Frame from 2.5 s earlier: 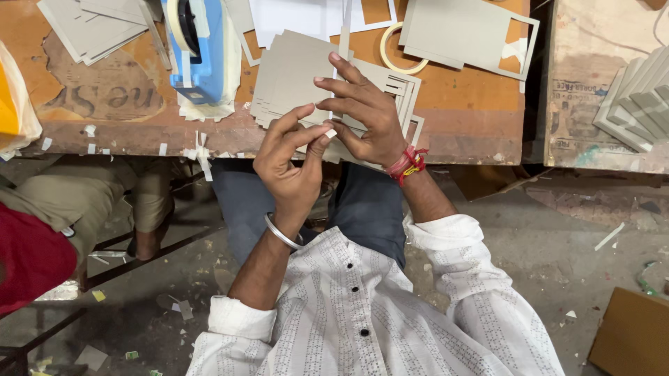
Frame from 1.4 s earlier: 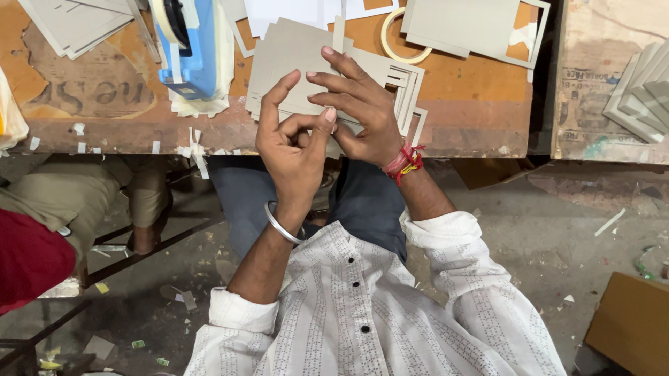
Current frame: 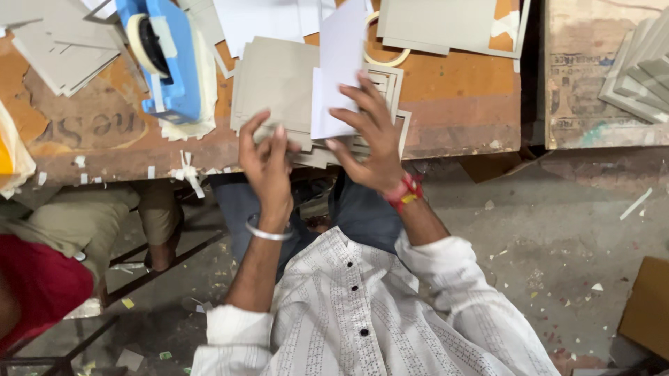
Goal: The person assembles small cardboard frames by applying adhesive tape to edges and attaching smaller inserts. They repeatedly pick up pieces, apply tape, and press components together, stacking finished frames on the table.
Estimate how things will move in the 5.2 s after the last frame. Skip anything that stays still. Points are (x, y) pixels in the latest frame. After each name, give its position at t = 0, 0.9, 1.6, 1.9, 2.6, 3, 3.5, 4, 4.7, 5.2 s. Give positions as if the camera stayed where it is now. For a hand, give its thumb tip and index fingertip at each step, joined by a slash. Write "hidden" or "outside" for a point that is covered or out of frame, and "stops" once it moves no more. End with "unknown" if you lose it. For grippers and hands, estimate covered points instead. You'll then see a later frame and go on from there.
grey cardboard frame with window and white inside: (339, 71) (306, 79) (297, 84) (298, 81) (310, 72) (311, 78) (310, 69) stops
small piece of white tape: hidden hidden hidden hidden hidden hidden hidden (110, 106) (103, 124) (120, 129)
left hand: (283, 129)/(268, 113) (316, 152)/(308, 140) (306, 149)/(300, 144) (306, 145)/(299, 140) (306, 147)/(305, 137) (306, 154)/(305, 143) (141, 90)/(139, 90) (134, 114)/(112, 110) (139, 126)/(111, 127) (171, 129)/(120, 125)
right hand: (327, 138)/(332, 111) (322, 155)/(323, 149) (504, 224)/(551, 198) (442, 198)/(476, 168) (316, 127)/(304, 121) (314, 155)/(302, 127) (310, 148)/(295, 122) (307, 150)/(294, 123) stops

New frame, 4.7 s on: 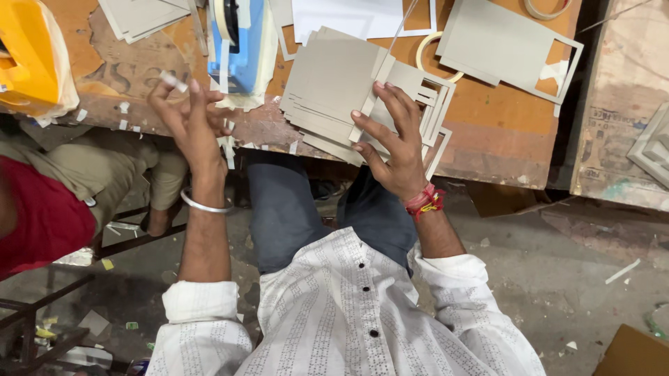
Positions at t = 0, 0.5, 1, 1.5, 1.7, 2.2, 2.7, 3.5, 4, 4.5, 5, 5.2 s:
grey cardboard frame with window and white inside: (379, 75) (382, 72) (385, 76) (384, 74) (386, 69) (389, 72) (377, 101) (364, 135) (386, 154) (378, 177) (381, 171) (396, 197)
small piece of white tape: (172, 80) (191, 88) (319, 112) (331, 106) (328, 106) (347, 84) (310, 116) (236, 89) (332, 133) (370, 162) (391, 189) (421, 217)
left hand: (205, 90)/(177, 85) (235, 100)/(192, 84) (352, 141)/(320, 107) (352, 140)/(329, 106) (358, 142)/(330, 100) (372, 123)/(347, 83) (347, 141)/(306, 111) (310, 129)/(229, 98) (371, 172)/(326, 129) (386, 210)/(366, 161) (389, 221)/(391, 179) (396, 245)/(422, 206)
right hand: (355, 146)/(354, 115) (354, 147)/(355, 115) (357, 148)/(356, 116) (358, 152)/(358, 117) (355, 156)/(360, 116) (362, 147)/(373, 109) (403, 154)/(413, 140) (436, 151)/(423, 146) (378, 176)/(390, 166) (389, 231)/(432, 158) (399, 199)/(427, 156) (411, 192)/(428, 165)

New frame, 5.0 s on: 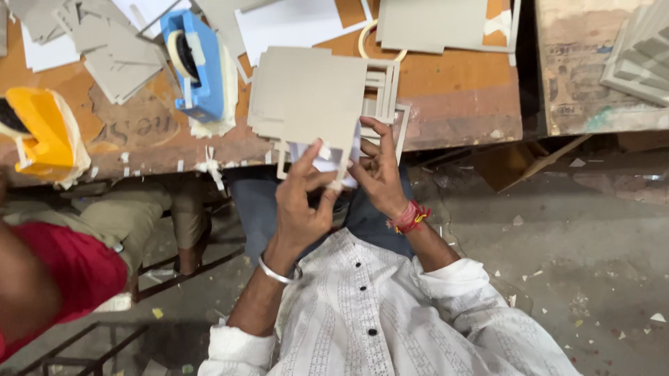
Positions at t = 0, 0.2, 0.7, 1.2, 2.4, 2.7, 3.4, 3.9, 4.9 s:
grey cardboard frame with window and white inside: (319, 141) (340, 162) (335, 147) (318, 108) (311, 105) (309, 102) (312, 101) (313, 104) (310, 117)
small piece of white tape: (324, 151) (360, 171) (304, 170) hidden hidden hidden (260, 118) (260, 126) hidden
left hand: (337, 184)/(315, 140) (351, 205)/(350, 158) (325, 182)/(292, 153) (307, 132)/(293, 104) (304, 141)/(302, 109) (300, 137)/(300, 102) (288, 137)/(251, 114) (284, 139)/(256, 124) (300, 149)/(306, 154)
right hand: (349, 166)/(365, 120) (361, 157)/(367, 127) (355, 135)/(361, 118) (343, 116)/(335, 80) (330, 144)/(328, 93) (328, 141)/(330, 123) (326, 139)/(330, 129) (327, 141)/(328, 130) (323, 148)/(327, 138)

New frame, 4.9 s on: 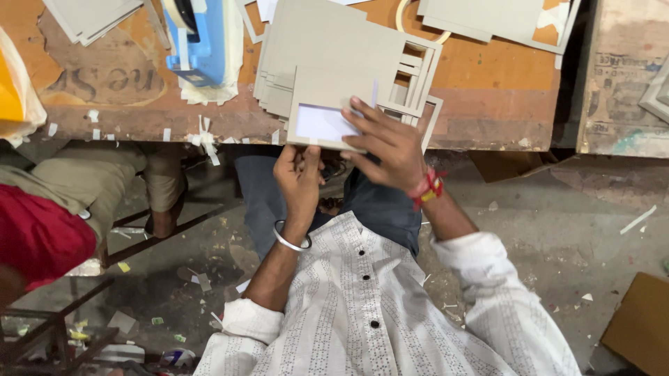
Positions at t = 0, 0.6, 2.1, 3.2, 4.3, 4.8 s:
grey cardboard frame with window and white inside: (330, 109) (333, 127) (339, 87) (327, 89) (329, 83) (340, 76)
left hand: (315, 145)/(318, 148) (301, 139)/(307, 132) (315, 123)/(313, 112) (290, 121)/(299, 107) (291, 122)/(299, 108) (243, 99)/(235, 83)
right hand: (343, 148)/(350, 139) (342, 174)/(347, 160) (350, 131)/(345, 77) (348, 129)/(349, 91) (348, 124)/(345, 86) (356, 121)/(351, 78)

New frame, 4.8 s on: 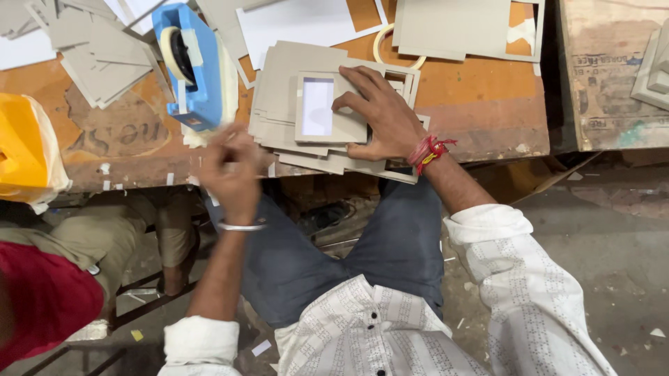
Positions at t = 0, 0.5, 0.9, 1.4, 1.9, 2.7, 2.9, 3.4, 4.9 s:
grey cardboard frame with window and white inside: (331, 107) (332, 110) (333, 111) (333, 113) (330, 113) (331, 115) (334, 117) (338, 177) (317, 110)
small piece of white tape: hidden hidden (164, 152) (131, 112) (244, 132) (291, 122) (291, 145) (291, 224) (253, 164)
left hand: (246, 136)/(239, 123) (187, 104)/(183, 103) (182, 138)/(184, 147) (183, 125)/(130, 111) (295, 155)/(242, 132) (338, 148)/(291, 125) (341, 146)/(294, 117) (355, 226)/(286, 208) (297, 168)/(248, 158)
right hand: (352, 145)/(341, 107) (353, 146)/(341, 109) (355, 147)/(344, 111) (353, 148)/(342, 112) (352, 152)/(340, 113) (352, 156)/(340, 122) (354, 156)/(344, 124) (367, 229)/(355, 185) (323, 173)/(329, 110)

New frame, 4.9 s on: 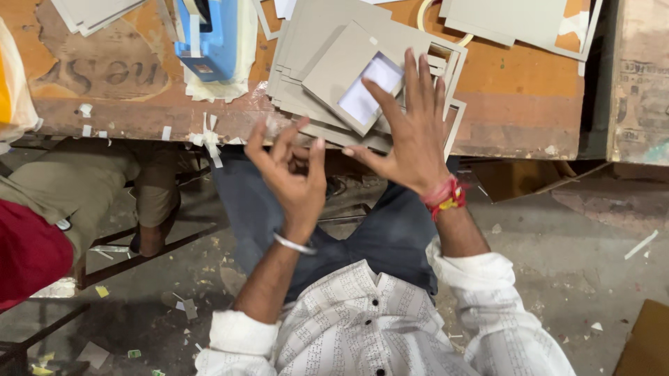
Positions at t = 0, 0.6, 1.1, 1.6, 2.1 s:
grey cardboard frame with window and white inside: (353, 78) (352, 82) (353, 96) (350, 100) (349, 112)
small piece of white tape: (272, 125) (266, 104) (261, 87) hidden hidden
left hand: (319, 139)/(267, 118) (315, 109)/(266, 71) (309, 123)/(273, 91) (332, 142)/(291, 106) (331, 146)/(305, 118)
right hand: (345, 149)/(368, 80) (360, 132)/(359, 98) (366, 144)/(351, 108) (370, 150)/(350, 116) (366, 163)/(353, 128)

